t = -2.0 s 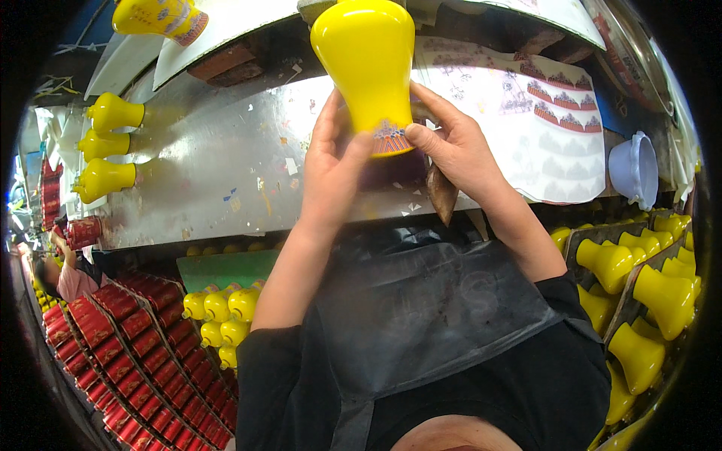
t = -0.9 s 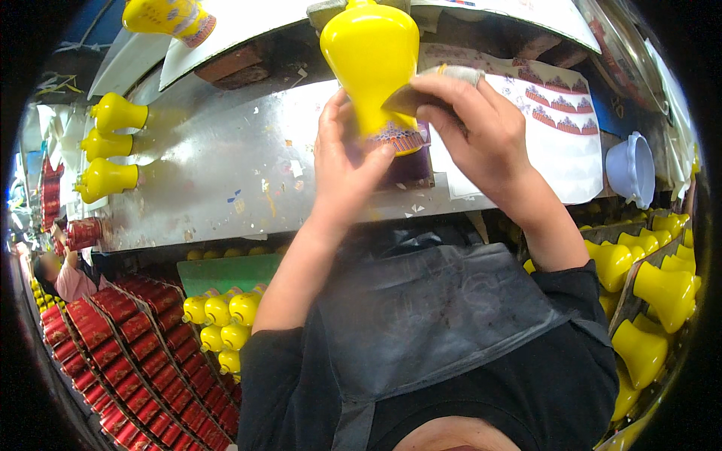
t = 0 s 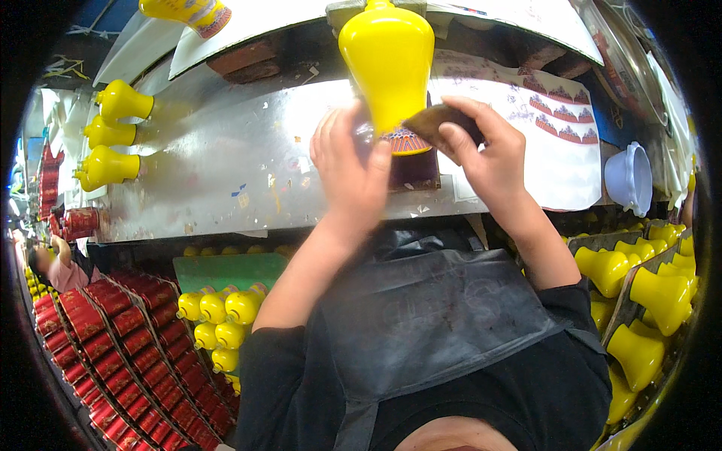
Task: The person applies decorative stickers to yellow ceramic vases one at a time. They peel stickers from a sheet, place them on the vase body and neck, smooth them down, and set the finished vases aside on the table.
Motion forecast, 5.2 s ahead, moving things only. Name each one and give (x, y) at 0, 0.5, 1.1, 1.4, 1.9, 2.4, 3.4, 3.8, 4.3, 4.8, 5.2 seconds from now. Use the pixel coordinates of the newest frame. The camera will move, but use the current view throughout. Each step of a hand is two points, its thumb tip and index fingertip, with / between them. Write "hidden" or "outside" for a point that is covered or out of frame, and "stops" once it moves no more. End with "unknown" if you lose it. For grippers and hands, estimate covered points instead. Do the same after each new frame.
brown flat scraper: (432, 122) (399, 148) (474, 147) (427, 177) (415, 189) (421, 192) (431, 189) (444, 186) (482, 138) (489, 147) (489, 147)
grey fabric finger sleeve: (432, 159) (430, 155) (464, 102) (459, 116) hidden hidden hidden hidden (522, 111) (379, 204) (356, 202)
left hand: (385, 142)/(356, 102) (393, 175)/(372, 132) (413, 172)/(387, 130) (403, 180)/(385, 136) (399, 184)/(371, 135) (394, 162)/(360, 119) (400, 181)/(372, 133) (400, 169)/(370, 125) (345, 228)/(320, 196) (358, 219)/(349, 198) (320, 203)/(319, 197)
right hand: (446, 127)/(445, 98) (427, 180)/(406, 160) (471, 118)/(461, 109) (424, 157)/(430, 94) (393, 148)/(427, 72) (397, 150)/(435, 69) (402, 149)/(432, 72) (420, 139)/(439, 80) (498, 131)/(499, 108) (405, 176)/(360, 177) (376, 171)/(336, 168)

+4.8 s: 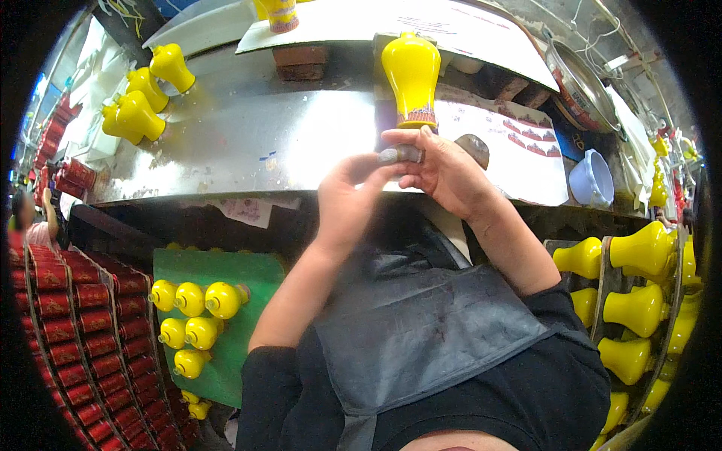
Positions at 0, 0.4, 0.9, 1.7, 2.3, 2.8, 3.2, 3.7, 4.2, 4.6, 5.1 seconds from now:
red cloth: hidden hidden hidden outside outside outside outside outside outside outside (192, 158)
grey fabric finger sleeve: (400, 154) (381, 158) (356, 127) (336, 132) hidden hidden hidden hidden hidden hidden hidden
left hand: (380, 171)/(375, 155) (349, 158)/(349, 155) (327, 132)/(328, 125) (313, 92)/(312, 87) (327, 147)/(317, 142) (297, 250)/(285, 242) (297, 144)/(292, 138) outside outside outside (173, 138)/(140, 127)
right hand: (424, 123)/(388, 134) (406, 119)/(370, 130) (356, 82)/(337, 97) (342, 88)/(319, 83) (420, 4)/outside outside outside outside outside unknown

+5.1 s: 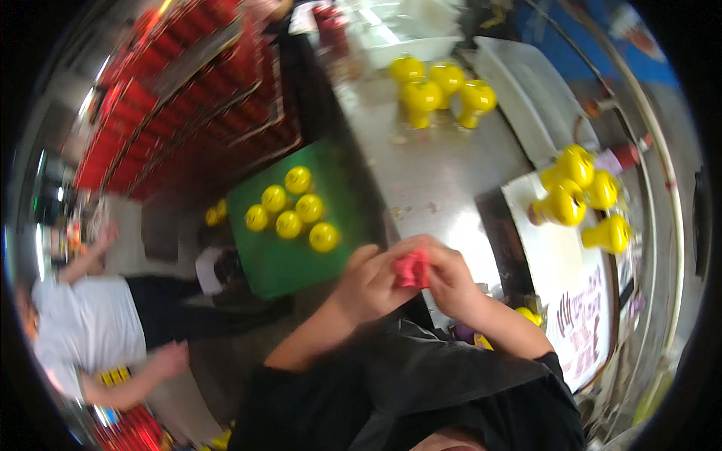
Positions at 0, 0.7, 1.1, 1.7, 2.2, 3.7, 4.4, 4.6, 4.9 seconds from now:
red cloth: (412, 268) (580, 291) (629, 253) stops
left hand: (416, 280)/(414, 266) (372, 308)/(377, 296) (370, 316)/(381, 303) (404, 347)/(412, 339) (402, 347)/(403, 338) (411, 336)/(420, 333) (371, 261)/(377, 258) (343, 241)/(345, 237) (334, 243)/(339, 242)
right hand: (410, 266)/(396, 257) (595, 293)/(593, 295) (613, 269)/(613, 264) (438, 356)/(435, 346) (425, 350)/(422, 340) (422, 351)/(421, 337) (482, 331)/(474, 335) (503, 344)/(497, 348) (492, 391)/(481, 398)

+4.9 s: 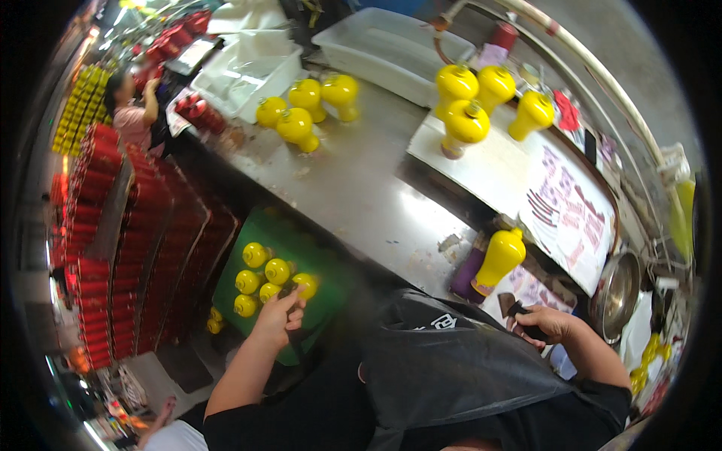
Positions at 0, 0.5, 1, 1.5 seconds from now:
left hand: (299, 293)/(303, 289) (266, 296)/(280, 299) (309, 338)/(317, 348) (333, 326)/(337, 332)
right hand: (515, 321)/(511, 332) (509, 395)/(509, 399) (498, 406)/(495, 408) (490, 399)/(486, 398)

